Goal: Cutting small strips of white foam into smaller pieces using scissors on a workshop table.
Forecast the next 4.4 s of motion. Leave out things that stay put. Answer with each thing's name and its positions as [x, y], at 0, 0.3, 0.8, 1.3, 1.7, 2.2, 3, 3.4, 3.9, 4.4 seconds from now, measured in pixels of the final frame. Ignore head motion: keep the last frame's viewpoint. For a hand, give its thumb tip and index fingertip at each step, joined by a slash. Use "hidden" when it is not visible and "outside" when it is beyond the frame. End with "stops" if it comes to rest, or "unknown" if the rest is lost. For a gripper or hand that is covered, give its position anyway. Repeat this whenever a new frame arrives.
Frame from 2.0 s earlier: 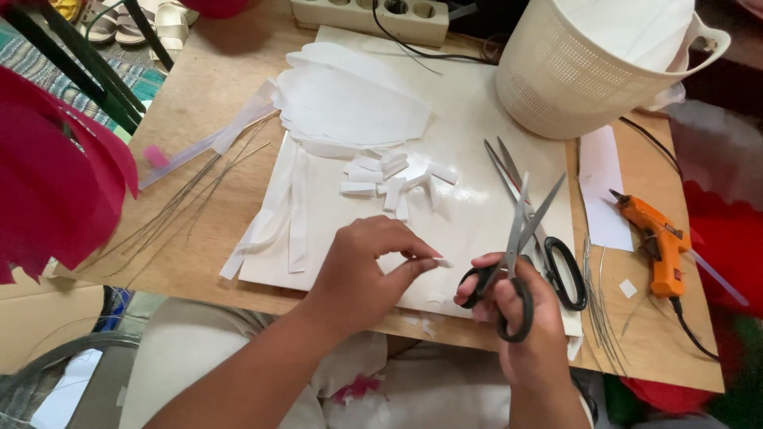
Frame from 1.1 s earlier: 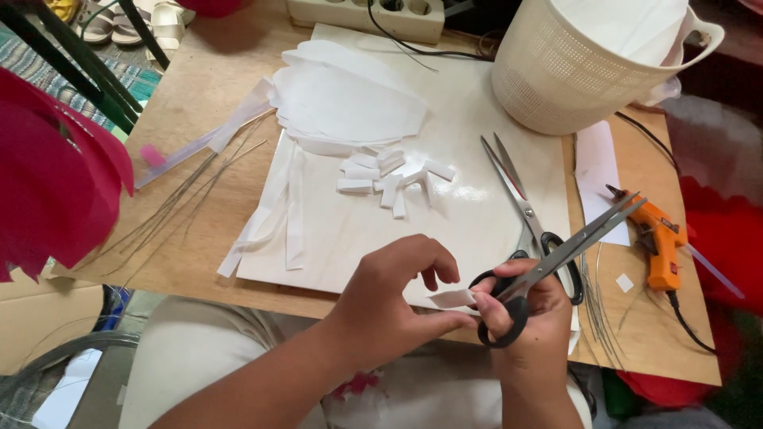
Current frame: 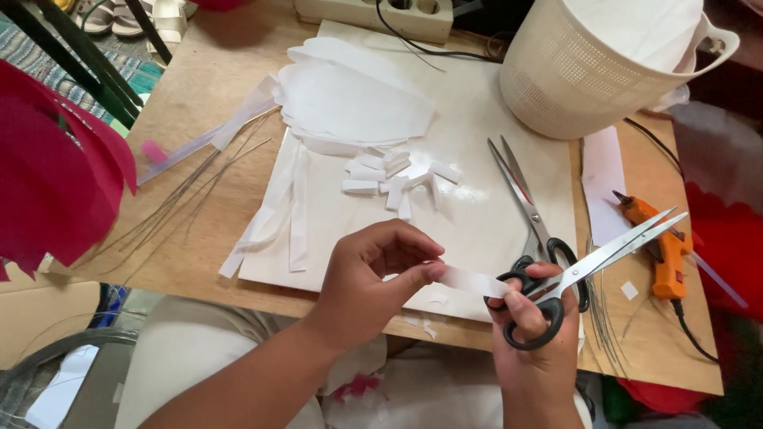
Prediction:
black-handled scissors: [571, 274] [571, 273] [565, 274] [554, 267] [538, 267] [479, 288] [470, 322] [472, 317] [470, 315] [465, 319]
white foam strip: [472, 282] [475, 293] [469, 297] [474, 289] [473, 289] [441, 299] [432, 320] [434, 322] [434, 321] [416, 292]
left hand: [444, 268]/[437, 257] [459, 290]/[461, 264] [472, 307]/[467, 287] [466, 308]/[470, 278] [469, 307]/[469, 287] [443, 281]/[449, 270] [448, 286]/[451, 278] [452, 289]/[455, 284] [446, 290]/[456, 285] [434, 282]/[424, 265]
right hand: [511, 296]/[532, 273] [515, 297]/[530, 271] [507, 296]/[525, 272] [507, 290]/[518, 264] [475, 300]/[497, 271] [441, 324]/[453, 293] [480, 382]/[437, 340] [482, 379]/[443, 337] [475, 378]/[443, 340] [466, 386]/[445, 356]

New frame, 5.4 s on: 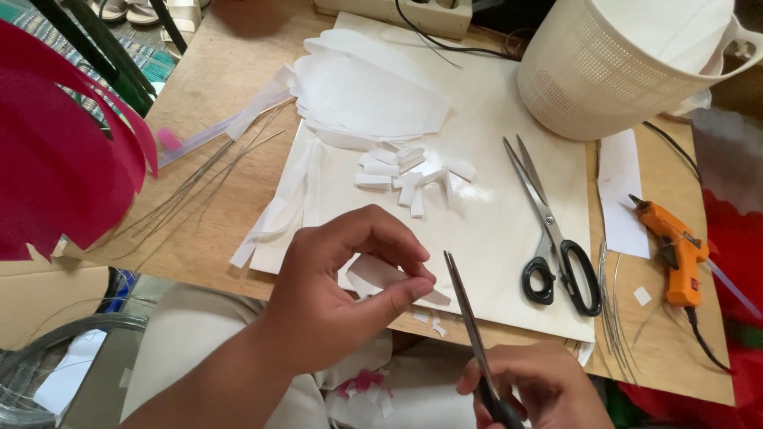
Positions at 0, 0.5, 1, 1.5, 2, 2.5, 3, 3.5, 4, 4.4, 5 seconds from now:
black-handled scissors: [476, 340] [524, 322] [525, 316] [517, 307] [521, 310] [517, 307] [513, 300] [546, 268] [530, 275] [525, 282] [528, 282]
white foam strip: [387, 280] [348, 298] [290, 213] [308, 186] [294, 187] [294, 194] [294, 200] [294, 207] stops
white foam strip: [373, 181] [373, 181] [373, 181] [373, 181] [373, 181] [373, 181] [374, 188] [466, 277] [469, 300] [471, 291] [485, 317]
left hand: [431, 282]/[416, 264] [327, 280]/[317, 253] [290, 215]/[268, 187] [300, 189]/[299, 146] [280, 181]/[295, 136] [317, 169]/[329, 117] [347, 185]/[353, 195] [445, 255]/[453, 260] [479, 271]/[459, 265] [478, 274]/[458, 234] [477, 314]/[475, 308]
right hand: outside/[464, 400] [534, 390]/[489, 359] [540, 374]/[492, 348] [537, 371]/[488, 343] [541, 375]/[488, 344] [534, 365]/[486, 339] [517, 353]/[481, 331] [509, 316]/[499, 281] [468, 318]/[486, 291] [468, 320]/[488, 298] [478, 323]/[491, 299]

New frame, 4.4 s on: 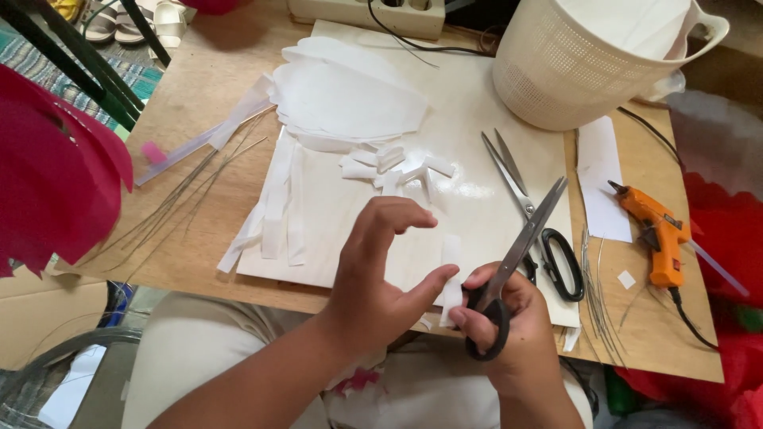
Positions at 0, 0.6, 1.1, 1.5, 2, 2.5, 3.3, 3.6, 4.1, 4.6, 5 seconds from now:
black-handled scissors: [504, 271] [507, 271] [461, 286] [457, 290] [448, 303] [445, 302] [438, 311] [436, 320] [459, 317] [463, 310] [464, 305]
white foam strip: [451, 281] [460, 304] [393, 263] [399, 247] [424, 282] [422, 282] [375, 265] [370, 264] [315, 231] [271, 191] hidden
left hand: [452, 264]/[428, 225] [451, 301]/[448, 295] [377, 202]/[361, 183] [401, 228]/[405, 221] [433, 279]/[412, 229] [429, 281]/[411, 225] [406, 264]/[398, 197] [401, 267]/[398, 201] [320, 226]/[306, 186] [272, 185]/[269, 135] [318, 180]/[328, 132]
right hand: [451, 311]/[470, 289] [460, 313]/[474, 289] [414, 334]/[433, 310] [437, 328]/[430, 292] [443, 351]/[425, 331] [441, 357]/[428, 336] [429, 381]/[428, 358] [427, 393]/[430, 370] [445, 381]/[446, 364] [468, 375]/[446, 354] [472, 371]/[447, 348]

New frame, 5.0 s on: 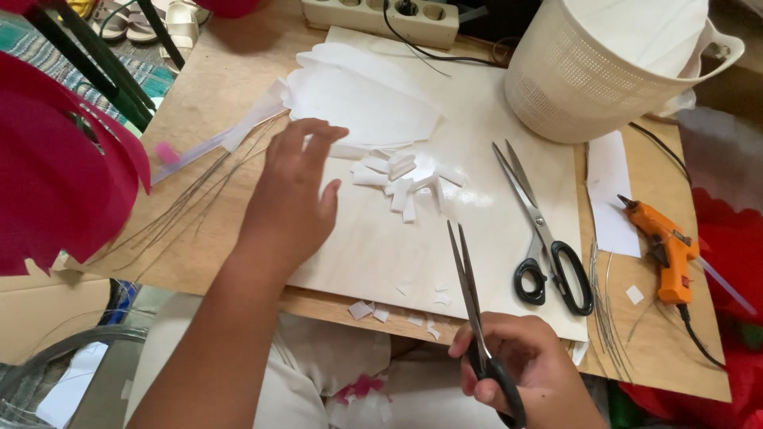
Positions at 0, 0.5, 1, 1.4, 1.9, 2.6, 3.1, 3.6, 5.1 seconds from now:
black-handled scissors: [475, 317] [474, 317] [493, 299] [542, 286] [535, 294] [557, 303] [581, 298] [569, 288] [462, 306]
white foam strip: [370, 178] [376, 188] [394, 199] [483, 302] [474, 319] [470, 325] [485, 334] [493, 317] [433, 307]
left hand: [330, 185]/[342, 139] [347, 199]/[358, 206] [382, 204]/[384, 207] [469, 306]/[465, 308] [469, 314]/[460, 330] [449, 304]/[439, 320] [450, 316]/[453, 301] [478, 325]/[467, 327] [452, 273]/[446, 280]
right hand: [483, 385]/[455, 359] [475, 381]/[455, 358] [489, 347]/[464, 328] [486, 307]/[505, 285] [471, 325]/[494, 305] [486, 320]/[507, 302] [511, 324]/[538, 299] [498, 315]/[526, 290] [456, 362]/[435, 321]

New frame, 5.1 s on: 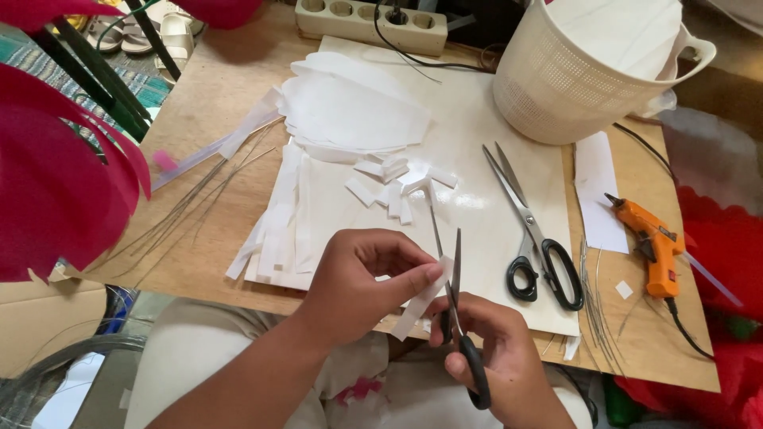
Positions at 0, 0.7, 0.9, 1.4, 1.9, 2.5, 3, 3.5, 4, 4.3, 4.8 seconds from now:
black-handled scissors: [452, 300] [459, 303] [457, 304] [457, 304] [451, 307] [445, 314] [477, 306] [476, 303] [478, 297] [482, 291] [507, 259]
white foam strip: [422, 299] [425, 303] [423, 305] [423, 305] [420, 286] [386, 264] [269, 225] [288, 189] hidden hidden hidden
white foam strip: [360, 191] [360, 191] [360, 191] [360, 191] [360, 191] [360, 191] [360, 191] [360, 191] [363, 194] [380, 208] [422, 241]
left hand: [441, 268]/[436, 275] [447, 275]/[442, 283] [444, 278]/[443, 286] [444, 281]/[444, 284] [427, 271]/[428, 249] [408, 263]/[388, 226] [254, 231]/[244, 211] [293, 182]/[305, 149] [362, 214]/[354, 215] [359, 210]/[353, 221] [417, 243]/[419, 243]
right hand: [446, 353]/[427, 317] [458, 352]/[431, 323] [455, 350]/[430, 324] [456, 349]/[432, 326] [443, 356]/[429, 334] [433, 378]/[428, 357] [483, 364]/[451, 336] [482, 362]/[449, 333] [476, 350]/[448, 324] [479, 338]/[452, 314] [478, 297]/[469, 277]

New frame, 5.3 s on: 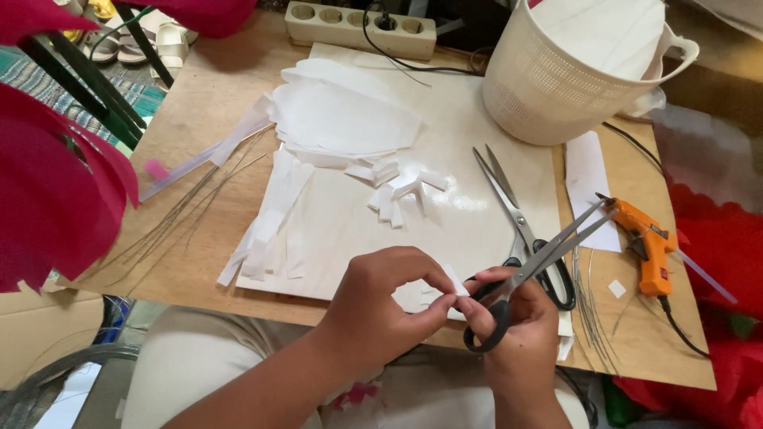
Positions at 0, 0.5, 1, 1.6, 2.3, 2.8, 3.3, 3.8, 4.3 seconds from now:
black-handled scissors: [522, 274] [532, 272] [539, 274] [526, 276] [518, 271] [516, 270] [536, 271] [566, 263] [548, 255]
white foam strip: [457, 284] [450, 285] [448, 282] [466, 312] [467, 314] [461, 317] [456, 298] [451, 294] [449, 268]
left hand: [449, 296]/[449, 297] [428, 260]/[414, 264] [429, 258]/[410, 246] [468, 319]/[468, 312] [464, 324]/[469, 310] [464, 327]/[464, 314] [452, 300]/[449, 295] [425, 295]/[422, 267] [452, 273]/[441, 277]
right hand: [463, 299]/[480, 281] [471, 304]/[487, 284] [479, 308]/[494, 284] [468, 311]/[483, 291] [472, 313]/[481, 288] [470, 316]/[480, 291] [484, 308]/[495, 280] [509, 273]/[528, 254] [506, 275]/[509, 255]

